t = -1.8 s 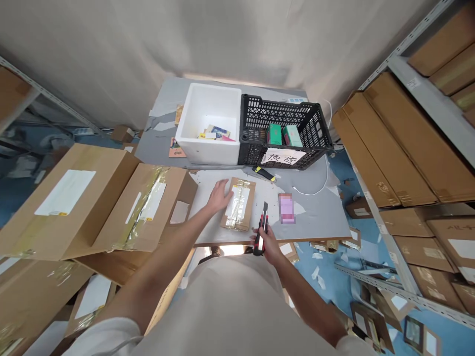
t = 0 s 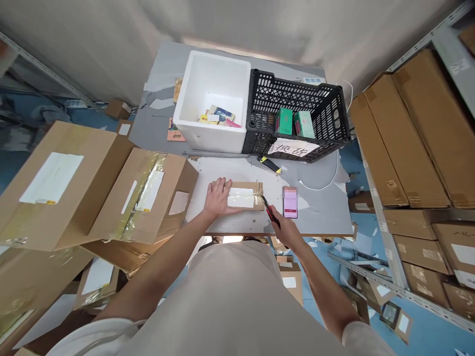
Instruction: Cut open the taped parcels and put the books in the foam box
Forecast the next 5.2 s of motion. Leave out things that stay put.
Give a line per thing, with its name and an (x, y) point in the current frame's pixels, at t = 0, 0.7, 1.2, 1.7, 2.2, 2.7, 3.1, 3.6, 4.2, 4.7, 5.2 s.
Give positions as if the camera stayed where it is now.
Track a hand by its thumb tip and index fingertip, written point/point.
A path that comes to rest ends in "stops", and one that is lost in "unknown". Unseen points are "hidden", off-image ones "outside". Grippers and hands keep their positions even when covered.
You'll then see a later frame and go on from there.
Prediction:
small taped cardboard box: (243, 196) (243, 198) (237, 197) (237, 196) (236, 195) (240, 195) (242, 200) (214, 199) (238, 202) (237, 198) (235, 191)
red and black utility knife: (272, 217) (274, 212) (268, 214) (264, 228) stops
white translucent foam sleeve: hidden hidden hidden hidden hidden (244, 195) (244, 195) (223, 192) (236, 198) stops
left hand: (238, 207)/(231, 180) (235, 204)/(230, 187) (226, 212)/(234, 204) (226, 212)/(235, 204) (218, 212)/(224, 176) (213, 202)/(222, 178) (240, 206)/(237, 204) (232, 210)/(219, 201) (230, 210)/(216, 190) (229, 215)/(216, 181) (227, 211)/(216, 182)
right hand: (274, 223)/(271, 206) (273, 216)/(277, 204) (262, 197)/(265, 183) (250, 179)/(250, 176) (247, 202)/(245, 190) (256, 220)/(255, 215) (251, 200)/(252, 201) (250, 196)/(253, 183) (269, 196)/(271, 194) (252, 200)/(244, 190) (232, 204)/(228, 205)

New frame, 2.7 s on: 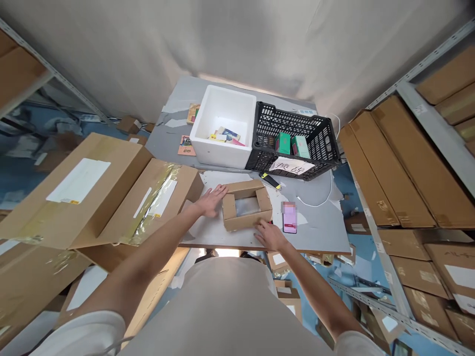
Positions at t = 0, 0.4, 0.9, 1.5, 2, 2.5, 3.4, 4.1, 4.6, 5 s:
small taped cardboard box: (246, 205) (248, 210) (223, 207) (245, 211) (244, 207) (242, 201) (246, 198) (234, 198) stops
white translucent foam sleeve: (246, 206) (246, 206) (229, 202) (241, 209) (238, 210) (236, 211) (249, 187) (238, 226) (230, 236) (221, 233)
colorful children's book: hidden hidden hidden hidden hidden hidden (247, 188) (238, 220) (232, 230) (224, 227)
left hand: (219, 212)/(228, 190) (244, 217)/(241, 215) (237, 220)/(224, 211) (235, 220)/(223, 201) (234, 226)/(223, 192) (232, 221)/(223, 193) (232, 212)/(221, 185) (230, 221)/(235, 217) (224, 221)/(229, 225) (211, 218)/(213, 221)
right hand: (259, 232)/(258, 227) (254, 212)/(255, 213) (254, 208)/(257, 196) (271, 208)/(273, 207) (256, 211)/(249, 201) (235, 216)/(231, 217) (259, 188)/(258, 181) (262, 225)/(261, 216) (243, 225)/(242, 217) (238, 208)/(235, 208)

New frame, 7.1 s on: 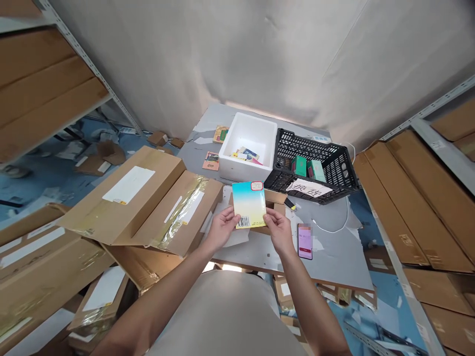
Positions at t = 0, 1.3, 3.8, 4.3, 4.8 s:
colorful children's book: (249, 205) (256, 214) hidden hidden hidden
left hand: (241, 215)/(243, 207) (239, 223)/(243, 218) unknown
right hand: (264, 215)/(261, 209) (272, 200)/(271, 197) outside (339, 314)/(336, 306) (224, 191)/(223, 184)

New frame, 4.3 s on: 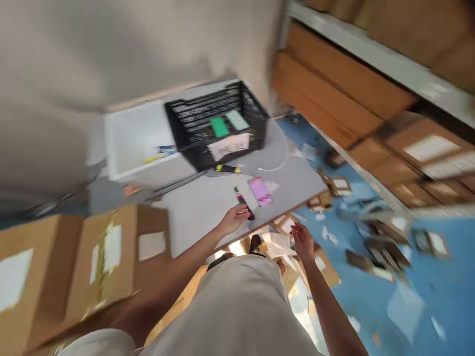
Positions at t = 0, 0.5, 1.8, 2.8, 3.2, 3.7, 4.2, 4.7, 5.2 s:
medium cardboard box with yellow tape: (119, 259) (63, 273) (172, 215) (183, 217) (177, 219) (171, 225) (182, 223) (168, 219) (171, 213)
right hand: (294, 230)/(294, 225) (124, 213)/(128, 205) (224, 217)/(226, 206) (225, 222)/(225, 210) (220, 219)/(222, 217) (218, 206)/(219, 207) (226, 229)/(221, 217) (212, 200)/(216, 200) unknown

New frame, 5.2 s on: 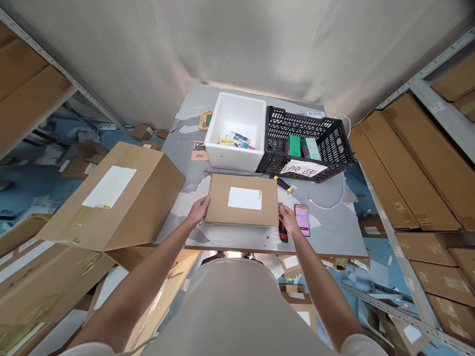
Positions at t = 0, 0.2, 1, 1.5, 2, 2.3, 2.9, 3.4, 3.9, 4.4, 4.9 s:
red and black utility knife: (283, 229) (283, 229) (283, 229) (284, 215) (258, 205) (220, 189) (243, 199) (327, 216) (320, 216) (321, 222) (327, 228)
left hand: (210, 198)/(214, 198) (210, 221)/(211, 209) (215, 201)/(210, 206) (219, 208)/(206, 192) (226, 224)/(230, 214) (226, 222)/(230, 213) (226, 222)/(229, 212) (230, 223)/(230, 212) (247, 234)/(242, 202) (248, 232)/(242, 201) (250, 227)/(241, 197)

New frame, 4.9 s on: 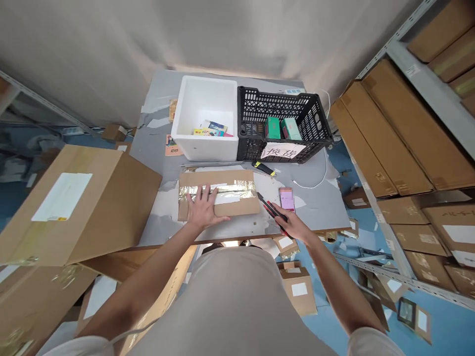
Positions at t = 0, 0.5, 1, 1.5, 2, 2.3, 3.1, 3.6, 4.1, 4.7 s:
red and black utility knife: (273, 213) (272, 215) (256, 186) (261, 195) (261, 226) (254, 186) (259, 205) (260, 203) (262, 213) (272, 224)
medium cardboard box with yellow tape: (219, 195) (218, 196) (220, 198) (223, 197) (221, 196) (210, 195) stops
left hand: (228, 219)/(217, 190) (194, 187)/(183, 175) (186, 218)/(181, 219) (200, 213)/(191, 209) (204, 170)/(198, 161) (171, 202)/(170, 198) (207, 216)/(197, 187) stops
right hand: (275, 220)/(270, 206) (275, 216)/(272, 213) (257, 188)/(256, 185) (259, 196)/(259, 193) (261, 224)/(258, 219) (251, 187)/(250, 184) (255, 210)/(259, 195) (257, 210)/(256, 194) (257, 218)/(257, 200) (262, 226)/(268, 211)

